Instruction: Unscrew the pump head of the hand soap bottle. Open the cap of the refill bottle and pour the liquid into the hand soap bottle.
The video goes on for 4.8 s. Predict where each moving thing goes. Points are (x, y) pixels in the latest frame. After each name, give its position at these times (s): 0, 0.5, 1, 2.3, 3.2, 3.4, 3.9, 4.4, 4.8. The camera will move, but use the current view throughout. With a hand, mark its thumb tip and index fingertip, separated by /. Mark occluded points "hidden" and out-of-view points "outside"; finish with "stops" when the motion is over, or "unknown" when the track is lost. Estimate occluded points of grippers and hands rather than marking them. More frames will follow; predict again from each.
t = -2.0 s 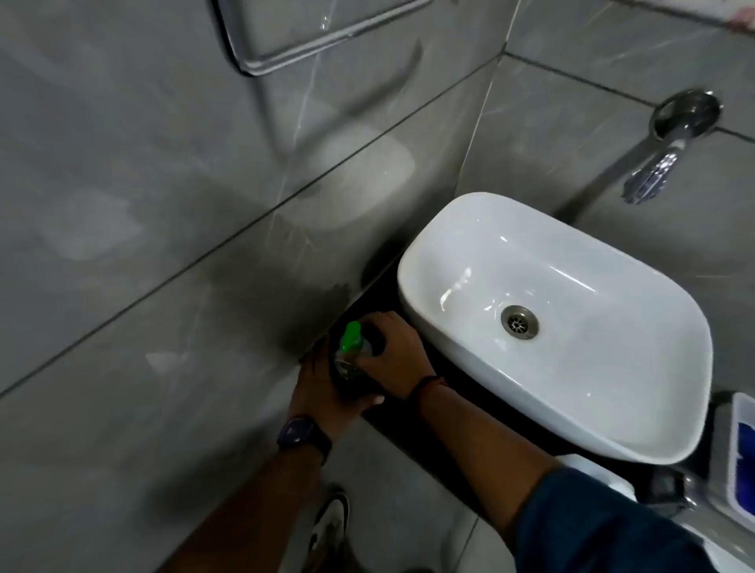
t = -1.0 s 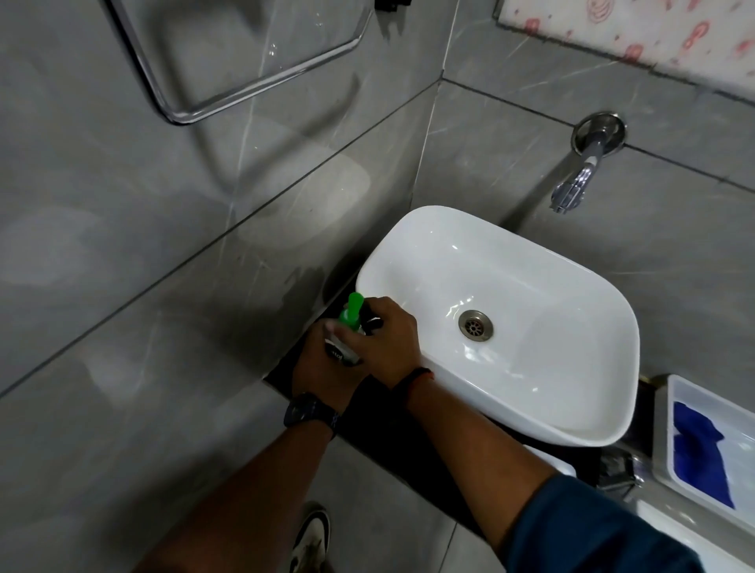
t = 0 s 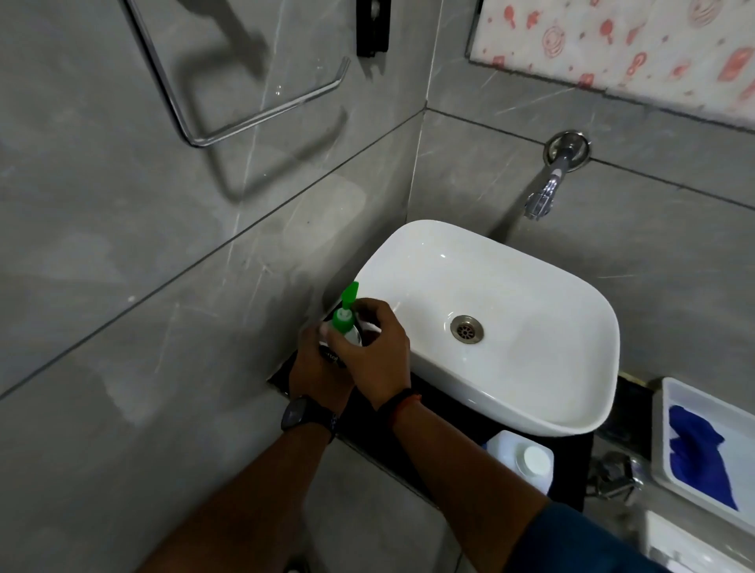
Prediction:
clear hand soap bottle: (337, 343) (336, 336) (321, 331) (323, 356) (337, 379) stops
green pump head with tube: (344, 313) (343, 308) (386, 248) (373, 401) (379, 406) stops
refill bottle of blue soap: (517, 466) (517, 466) (517, 466) (517, 466) (522, 489) (523, 484) (518, 477) (522, 479) (524, 481)
left hand: (345, 347)/(330, 330) (346, 349)/(333, 320) (357, 350)/(317, 310) (356, 373)/(305, 327) (544, 497)/(548, 432) (542, 485)/(553, 447) (542, 502)/(531, 424) (551, 495)/(558, 422) (554, 480)/(543, 449)
right hand: (326, 328)/(349, 307) (326, 318)/(348, 306) (375, 257)/(400, 239) (364, 410)/(381, 378) (520, 515)/(550, 467) (488, 502)/(537, 449) (496, 491)/(533, 448) (500, 489)/(535, 447) (492, 490)/(535, 443)

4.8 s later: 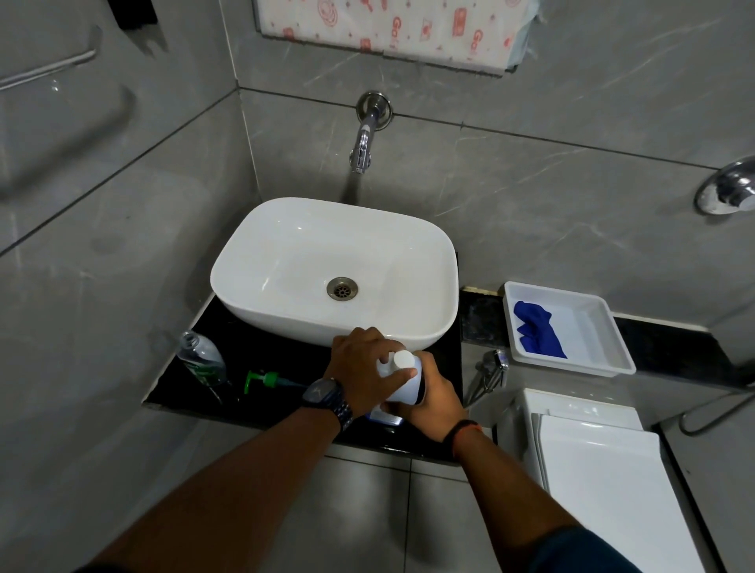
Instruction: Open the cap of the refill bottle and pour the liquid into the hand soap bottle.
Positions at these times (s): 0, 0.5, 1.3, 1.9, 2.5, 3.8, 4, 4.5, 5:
clear hand soap bottle: (206, 364) (206, 364) (206, 364) (198, 356) (234, 328) (358, 360) stops
refill bottle of blue soap: (400, 386) (393, 387) (389, 387) (386, 386) (384, 353) (447, 373) (449, 371) (450, 368) (454, 366)
white bottle cap: (403, 360) (341, 375) (330, 413) (330, 413) (330, 413) hidden hidden hidden hidden
left hand: (413, 371)/(403, 353) (349, 389)/(340, 370) (323, 398)/(289, 383) (239, 361)/(174, 341) (278, 338)/(231, 306) (389, 385)/(352, 333) stops
right hand: (378, 404)/(403, 354) (379, 409)/(401, 360) (378, 405)/(402, 361) (374, 409)/(398, 364) (368, 360)/(398, 318) (426, 391)/(429, 322) (431, 391)/(430, 318) (427, 387)/(427, 311) (430, 384)/(427, 306)

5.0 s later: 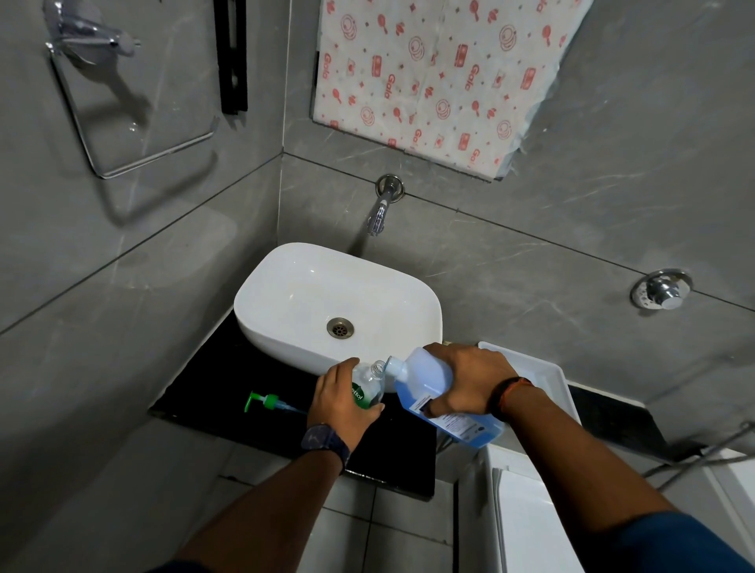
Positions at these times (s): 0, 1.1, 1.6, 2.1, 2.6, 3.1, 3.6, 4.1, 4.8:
right hand: (422, 411)/(422, 350) (421, 403)/(420, 346) (419, 403)/(418, 346) (418, 400)/(417, 344) stops

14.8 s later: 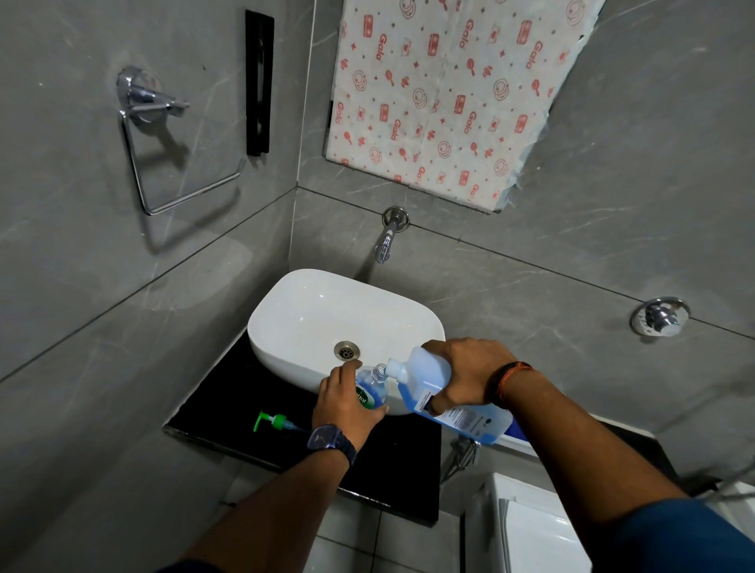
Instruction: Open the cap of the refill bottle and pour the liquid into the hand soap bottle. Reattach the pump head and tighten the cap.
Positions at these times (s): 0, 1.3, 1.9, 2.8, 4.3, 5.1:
clear hand soap bottle: (370, 389) (371, 389) (371, 388) (287, 374) (216, 404) (229, 390)
green pump head with tube: (278, 422) (278, 422) (278, 422) (278, 422) (278, 422) (268, 304)
refill bottle of blue soap: (448, 396) (448, 395) (448, 394) (384, 395) (363, 410) (363, 410)
left hand: (389, 411)/(358, 366) (390, 411)/(358, 366) (388, 410)/(359, 366) (314, 389)/(277, 358) (246, 412)/(209, 389) (260, 399)/(223, 373)
right hand: (425, 402)/(419, 348) (425, 403)/(419, 350) (426, 404)/(418, 350) (375, 415)/(393, 374) (297, 406)/(309, 393) (269, 316)/(277, 305)

